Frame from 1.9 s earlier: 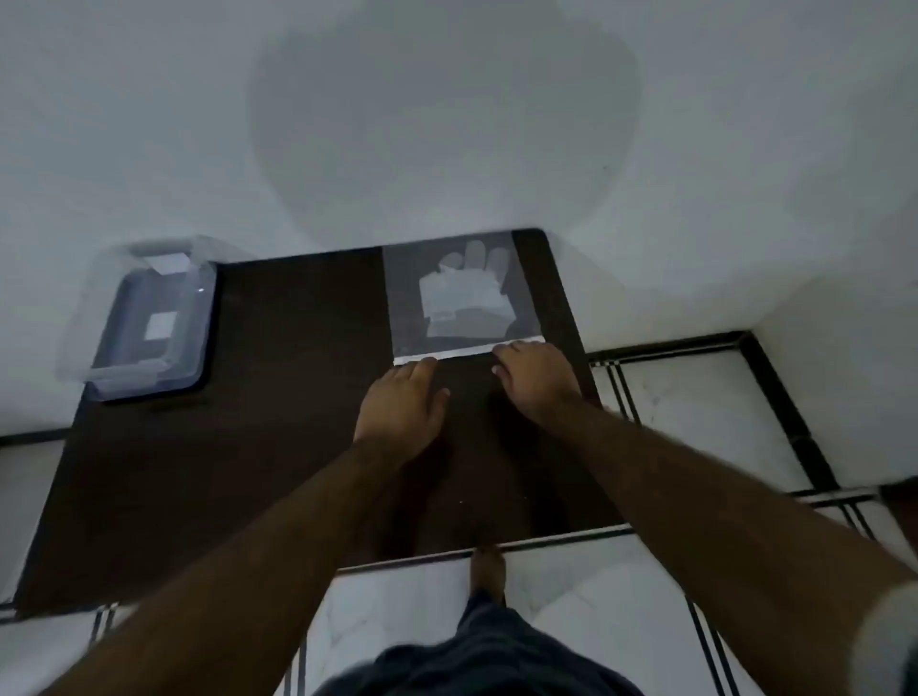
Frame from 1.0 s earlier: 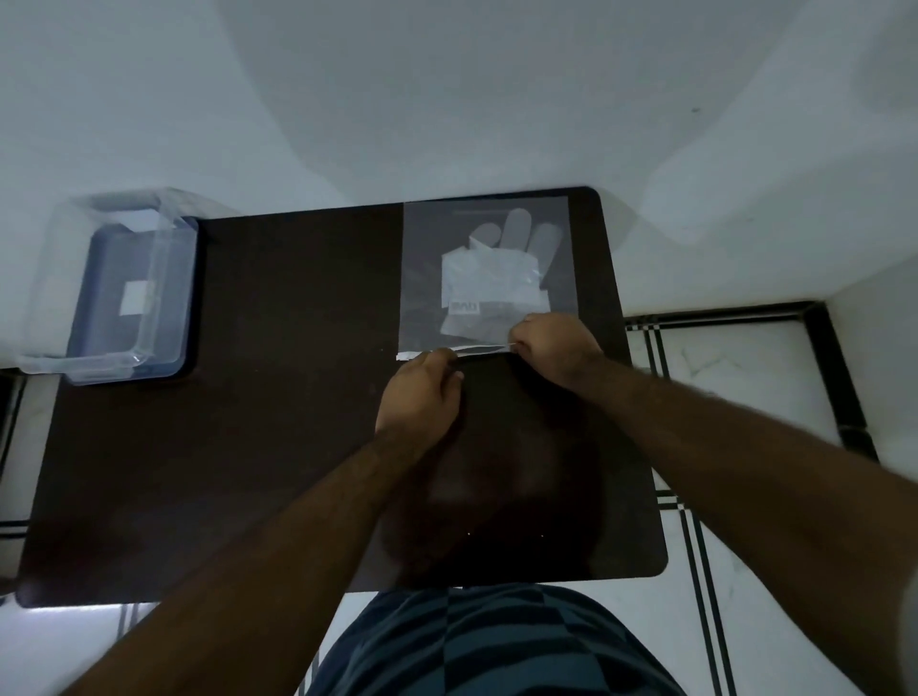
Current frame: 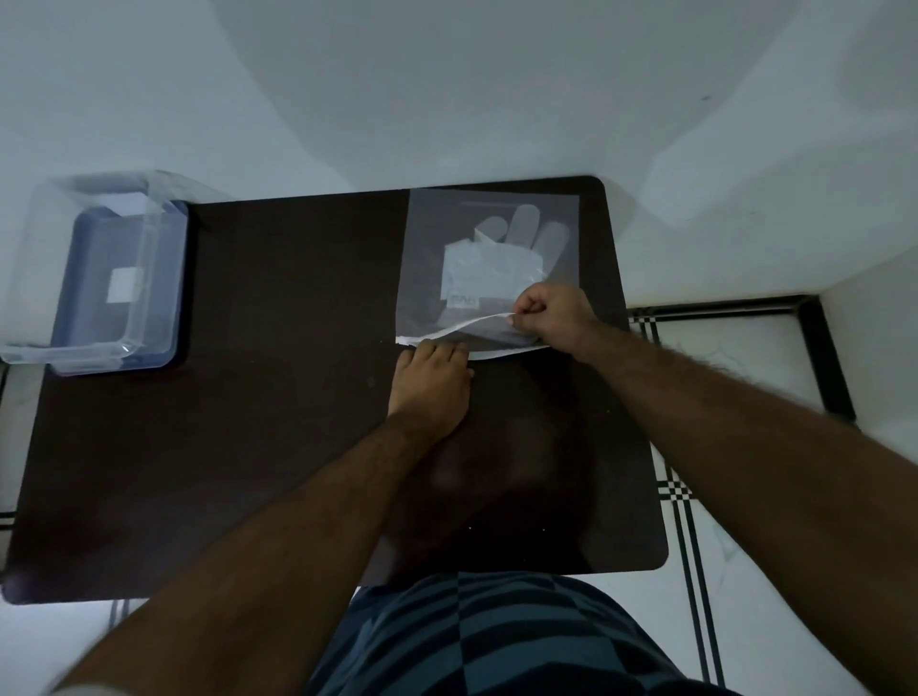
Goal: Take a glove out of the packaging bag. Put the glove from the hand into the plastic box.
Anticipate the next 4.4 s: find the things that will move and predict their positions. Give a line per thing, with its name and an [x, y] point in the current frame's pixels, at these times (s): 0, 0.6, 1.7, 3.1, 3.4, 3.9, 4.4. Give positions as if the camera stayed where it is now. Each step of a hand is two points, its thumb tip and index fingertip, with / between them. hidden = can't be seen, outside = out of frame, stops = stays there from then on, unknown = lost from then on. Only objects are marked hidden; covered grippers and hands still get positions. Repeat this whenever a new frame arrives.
translucent zip packaging bag: [489, 267] [486, 262] [493, 247] [479, 274] stops
clear disposable plastic glove: [499, 273] [498, 269] [480, 283] [440, 422] [437, 431] [430, 452] [409, 463]
left hand: [466, 369]/[460, 343] [475, 334]/[475, 328] [484, 348]/[480, 341] [411, 487]/[400, 496] [409, 490]/[396, 502] [423, 527]/[406, 528] [365, 540]/[371, 532]
right hand: [511, 324]/[518, 320] [508, 315]/[511, 311] [514, 294]/[518, 292] [480, 353]/[496, 345] [470, 357]/[490, 352] [441, 425]/[448, 414] [390, 536]/[413, 520]

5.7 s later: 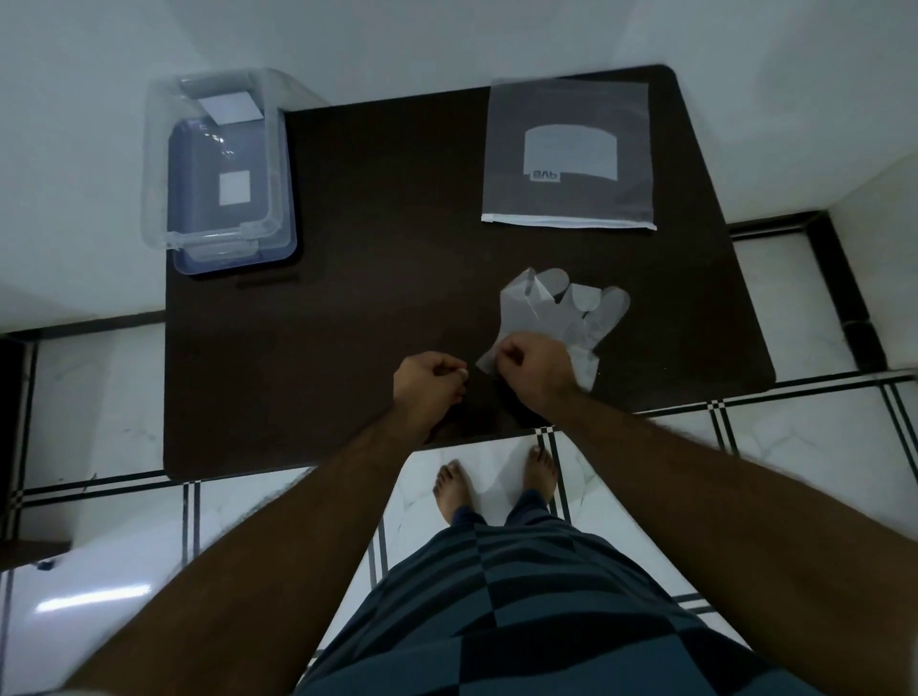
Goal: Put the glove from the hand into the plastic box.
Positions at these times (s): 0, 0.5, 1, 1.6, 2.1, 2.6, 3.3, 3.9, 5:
clear disposable plastic glove: [554, 324] [550, 320] [550, 303] [560, 310] [584, 297] [623, 218] [644, 175] [668, 118] [607, 80]
clear disposable plastic glove: hidden hidden hidden [535, 345] [545, 354] [563, 314] [557, 328] [549, 350] [549, 350]
left hand: [457, 374]/[464, 367] [485, 373]/[488, 373] [487, 364]/[492, 358] [502, 330]/[503, 305] [516, 370]/[532, 338] [528, 310]/[545, 287] [528, 366]/[551, 342] [555, 250]/[562, 249] outside
right hand: [502, 355]/[500, 359] [504, 359]/[501, 361] [526, 328]/[524, 333] [572, 291]/[569, 295] [605, 257]/[600, 259] [656, 147]/[650, 154] [702, 79]/[693, 86] [733, 15]/[712, 30] [602, 23]/outside

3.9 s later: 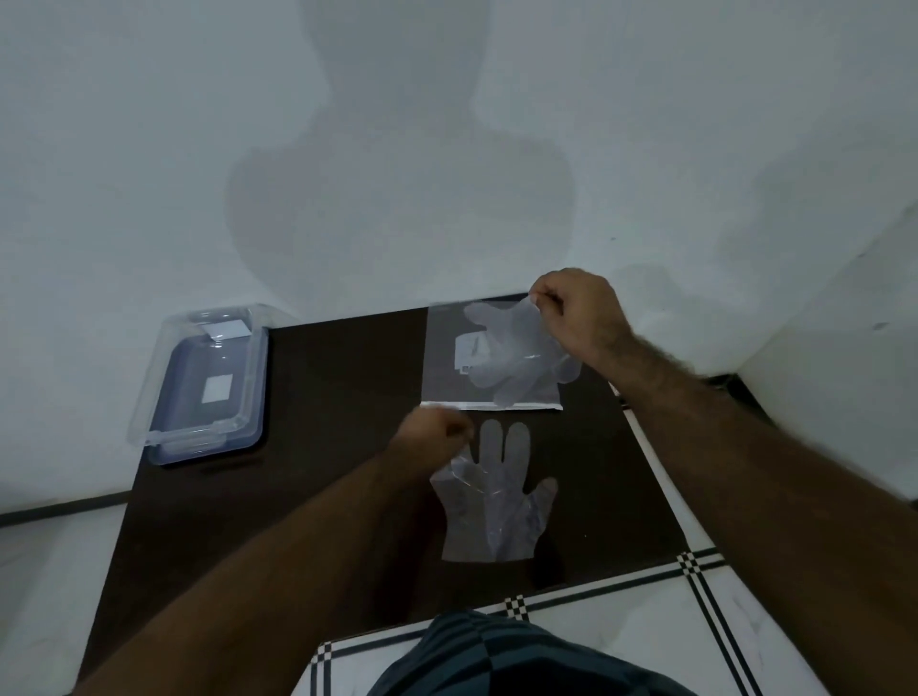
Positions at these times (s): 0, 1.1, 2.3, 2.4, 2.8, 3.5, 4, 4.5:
clear disposable plastic glove: [519, 350] [468, 334] [270, 326] [254, 312] [196, 288] [144, 285] [197, 355] [207, 379]
left hand: [465, 435]/[472, 434] [430, 277]/[428, 278] [212, 289]/[206, 285] [195, 281]/[193, 281] [139, 267]/[139, 268] [99, 317]/[98, 314] [152, 401]/[157, 395] [162, 421]/[163, 425]
right hand: [542, 297]/[534, 302] [457, 308]/[458, 272] [301, 303]/[298, 299] [282, 295]/[283, 291] [224, 274]/[227, 268] [182, 301]/[178, 301] [218, 387]/[222, 391] [200, 419]/[226, 419]

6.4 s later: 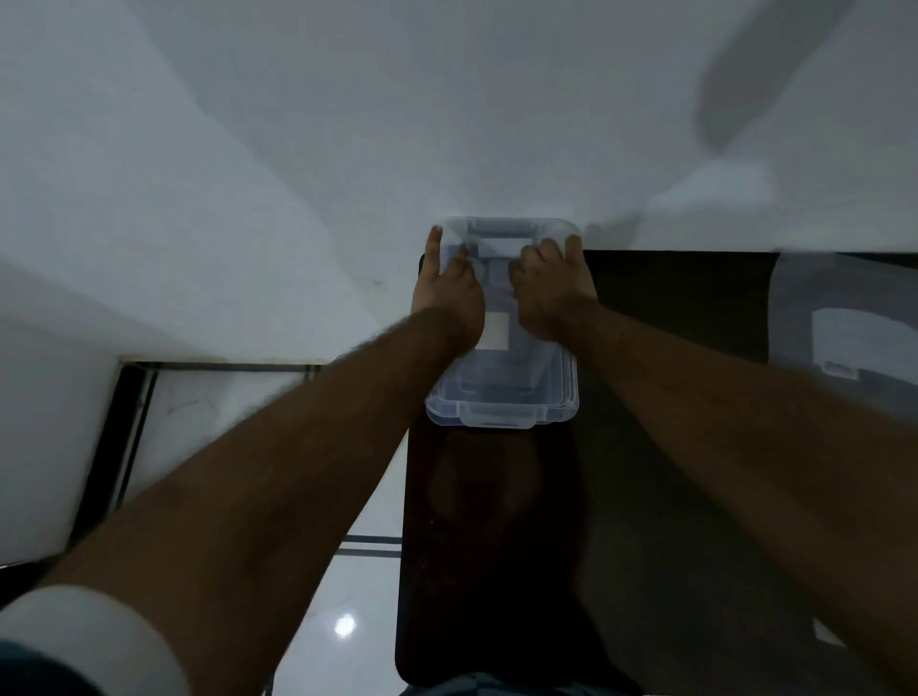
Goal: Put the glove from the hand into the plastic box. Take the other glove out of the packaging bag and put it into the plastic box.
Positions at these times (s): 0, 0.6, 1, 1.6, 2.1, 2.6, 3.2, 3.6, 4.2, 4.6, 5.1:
clear disposable plastic glove: [828, 633] [828, 633] [828, 633] [915, 589] [895, 600] outside outside [635, 243] [504, 171] [505, 239] [501, 286]
left hand: [475, 297]/[468, 265] [593, 434]/[579, 438] [816, 593]/[808, 578] outside/[874, 652] [845, 673]/[843, 661] outside [822, 251]/[831, 243] [535, 176]/[543, 178] [447, 105]/[449, 111] [452, 213]/[452, 219] [459, 328]/[460, 332]
right hand: [522, 302]/[529, 276] [713, 469]/[708, 436] [909, 627]/[888, 594] outside/[910, 670] outside outside outside [638, 173]/[644, 175] [551, 114]/[545, 105] [559, 209]/[551, 199] [535, 332]/[530, 330]

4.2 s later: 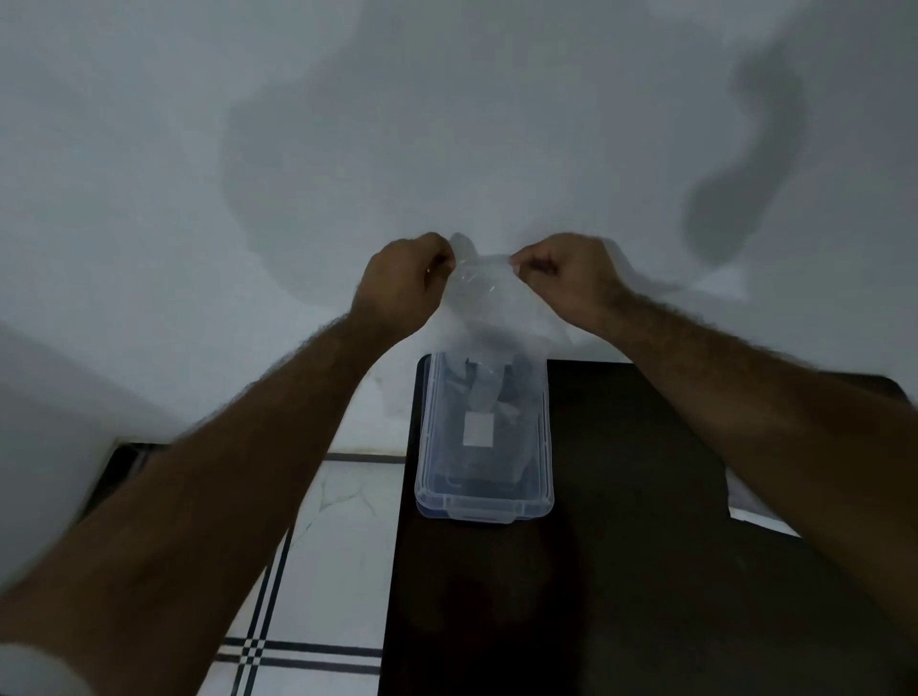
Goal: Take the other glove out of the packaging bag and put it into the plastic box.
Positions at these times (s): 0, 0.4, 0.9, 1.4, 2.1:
clear disposable plastic glove: [485, 309] [486, 358] [484, 391] [486, 417] [484, 420]
left hand: [443, 262]/[445, 264] [443, 340]/[443, 342] [447, 427]/[448, 431] [457, 451]/[455, 451] [447, 446]/[444, 443]
right hand: [521, 269]/[516, 261] [528, 337]/[522, 329] [512, 433]/[508, 430] [507, 482]/[502, 458] [507, 457]/[500, 430]

